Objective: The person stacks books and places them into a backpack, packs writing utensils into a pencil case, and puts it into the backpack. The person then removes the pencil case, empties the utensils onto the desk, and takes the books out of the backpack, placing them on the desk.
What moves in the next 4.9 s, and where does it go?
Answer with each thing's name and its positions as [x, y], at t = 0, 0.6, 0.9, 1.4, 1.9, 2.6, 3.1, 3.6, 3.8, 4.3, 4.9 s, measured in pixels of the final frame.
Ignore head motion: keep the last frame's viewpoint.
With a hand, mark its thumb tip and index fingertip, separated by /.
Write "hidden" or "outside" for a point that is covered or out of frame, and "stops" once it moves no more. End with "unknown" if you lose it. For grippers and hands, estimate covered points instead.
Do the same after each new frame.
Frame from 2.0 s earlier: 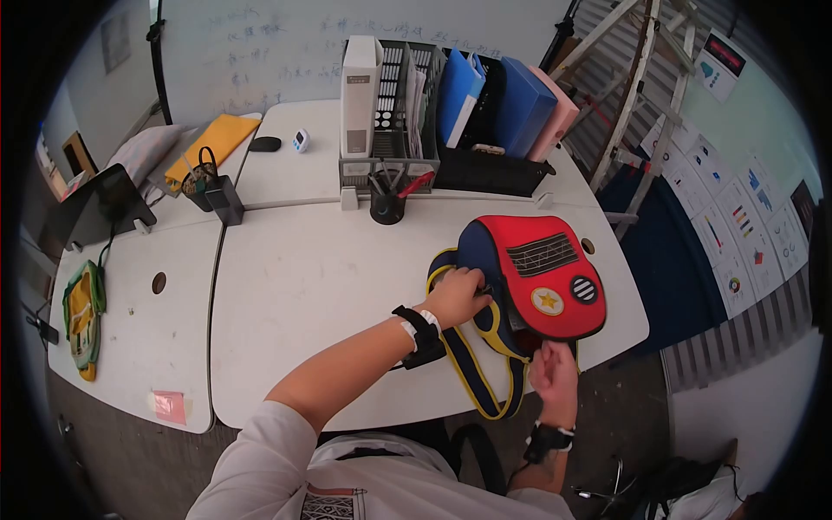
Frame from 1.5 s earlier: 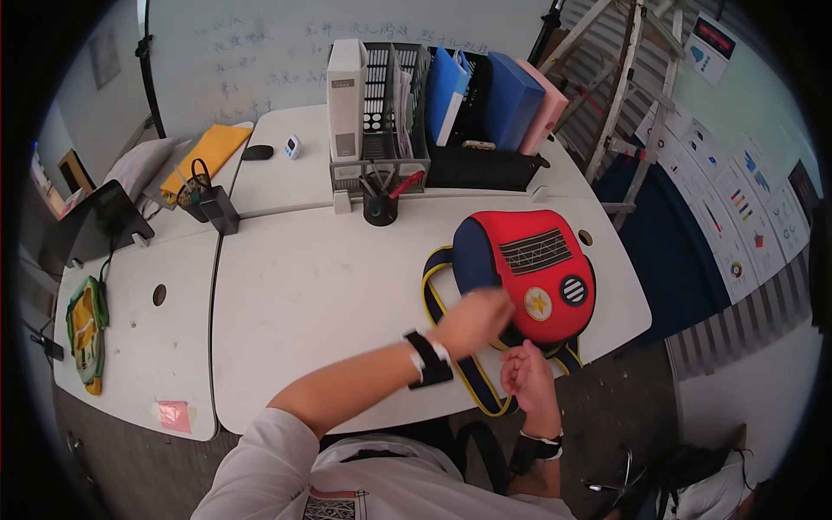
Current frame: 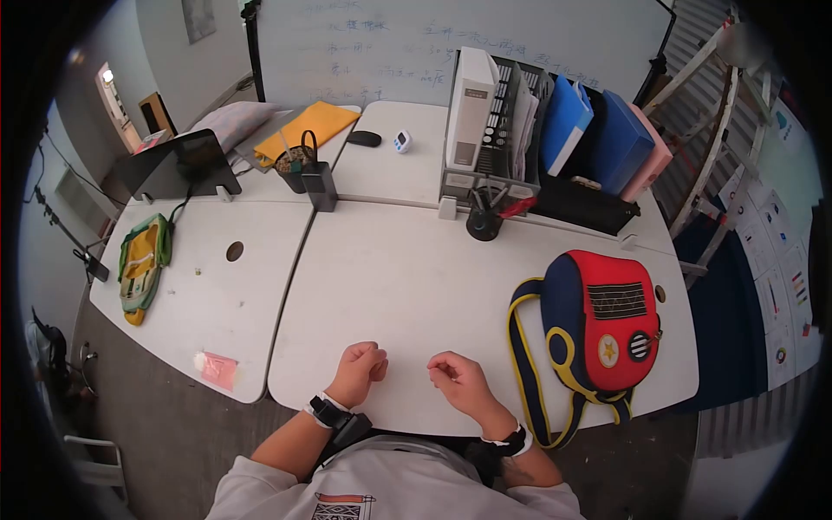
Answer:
translucent teal pencil case: hidden hidden hidden hidden hidden hidden hidden [592, 394] [545, 401] [497, 343] [428, 369]
clear packet with green cable: hidden hidden hidden hidden hidden hidden hidden [574, 389] [522, 408] [432, 293] [420, 242]
bunch of pencils and yellow highlighter: hidden hidden hidden hidden hidden hidden hidden hidden [556, 401] [512, 354] [440, 382]
left hand: [388, 356]/[376, 369] [384, 361]/[367, 375] [388, 363]/[374, 377] [413, 367]/[396, 379] [557, 375]/[569, 362] [591, 340]/[605, 317] [572, 332]/[583, 319] [552, 404]/[564, 385] [534, 426]/[556, 406] [401, 284]/[424, 279] [435, 399]/[450, 364]
right hand: [433, 370]/[432, 368] [449, 370]/[448, 365] [647, 320]/[655, 306] [641, 383]/[640, 388] [570, 376]/[570, 378] [588, 332]/[633, 300] [580, 324]/[622, 297] [579, 431]/[607, 384] [510, 468]/[545, 414] [497, 408]/[519, 356] [440, 404]/[447, 365]

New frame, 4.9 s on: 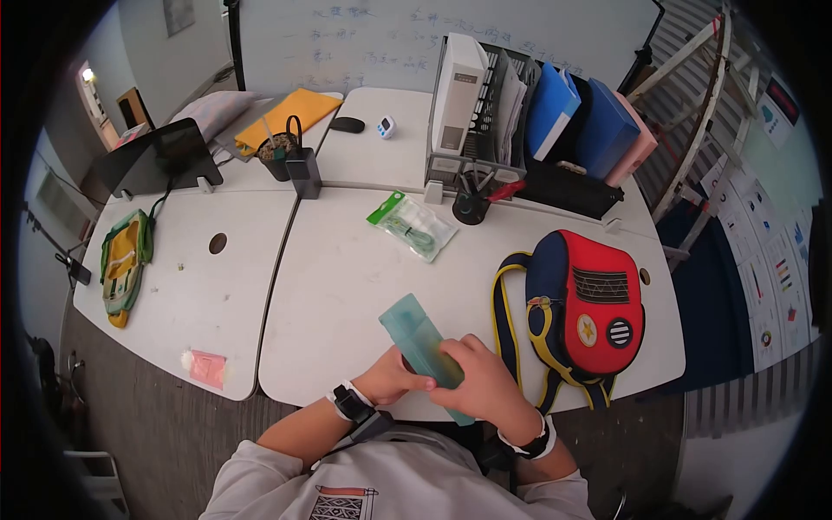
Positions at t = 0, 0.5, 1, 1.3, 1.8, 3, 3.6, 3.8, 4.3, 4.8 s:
translucent teal pencil case: [425, 354] [420, 347] [415, 324] [421, 324] [430, 332] [418, 338] [402, 350] [392, 351] [393, 344] [351, 320]
bunch of pencils and yellow highlighter: [442, 365] [422, 359] [405, 329] [407, 330] [410, 320] [355, 220] stops
blue binder clip: hidden hidden hidden hidden hidden [406, 293] [410, 304] [411, 307] [423, 310] [442, 358]
left hand: [434, 384]/[445, 348] [401, 350]/[424, 336] [422, 338]/[436, 329] [429, 345]/[434, 329] [425, 333]/[411, 325] [405, 329]/[416, 298] [407, 374]/[394, 306] [401, 361]/[382, 300] [396, 349]/[386, 296] [342, 310]/[331, 285]
right hand: [440, 388]/[444, 349] [440, 345]/[451, 325] [409, 354]/[416, 332] [415, 351]/[425, 336] [446, 354]/[445, 345] [448, 351]/[456, 344] [412, 311]/[421, 290] [421, 304]/[419, 287] [421, 314]/[416, 298] [438, 362]/[433, 350]

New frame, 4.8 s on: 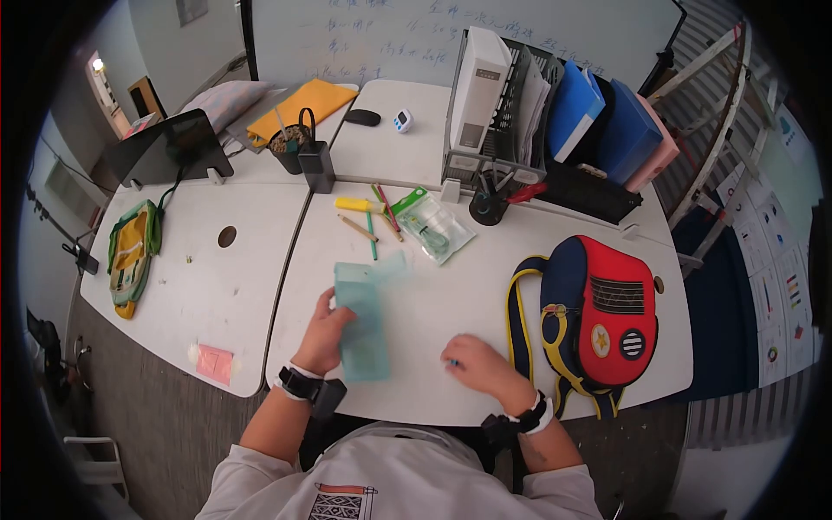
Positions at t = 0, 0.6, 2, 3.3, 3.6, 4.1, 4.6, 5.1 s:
red and navy backpack: [599, 313] [605, 312] [588, 316] [605, 292] stops
translucent teal pencil case: [361, 321] [318, 266] stops
blue binder clip: [452, 361] [457, 263] stops
lavender spiral notebook: hidden hidden hidden [450, 384] [407, 366] [369, 234] [355, 194] [355, 194]
coverless booklet with handwritten notes: hidden hidden hidden [417, 400] [354, 383] [371, 376] [405, 353] [467, 265]
cream booklet with diagram page: hidden hidden hidden [385, 384] [345, 378] [336, 377] [361, 371] [392, 374]
booklet with yellow-highlighted text: hidden hidden hidden [364, 375] [336, 371] [337, 374] [340, 374] [354, 379]
orange and blue book: hidden hidden hidden hidden hidden [328, 350] [328, 349] [339, 362]
left hand: [353, 311]/[342, 285] [315, 300]/[307, 283] [550, 363]/[531, 333] [389, 366]/[383, 346] [357, 362]/[354, 348] [352, 360]/[354, 344] [353, 360]/[355, 344] [348, 354]/[353, 344]
right hand: [449, 367]/[444, 354] [591, 367]/[596, 353] [604, 354]/[606, 334] [457, 397]/[459, 366] [447, 343]/[457, 333] [432, 256]/[436, 236] [466, 325]/[473, 306] [433, 369]/[445, 351]

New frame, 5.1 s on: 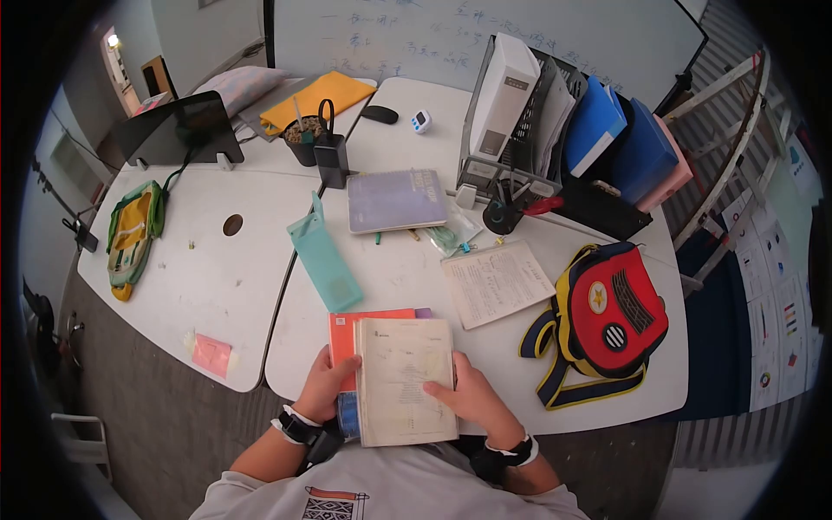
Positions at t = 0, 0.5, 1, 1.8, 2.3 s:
cream booklet with diagram page: [407, 382] [444, 270] [451, 234] stops
booklet with yellow-highlighted text: [359, 382] [403, 383] [422, 374] [499, 294] [499, 294]
orange and blue book: [345, 364] [345, 365] [358, 369] [410, 374] [393, 233]
purple cartoon-cover book: [424, 313] hidden hidden [350, 376] [394, 374]
right hand: [439, 376]/[452, 358] [472, 318]/[471, 315] [451, 362]/[458, 338] [435, 378]/[444, 355] [432, 323]/[441, 303]

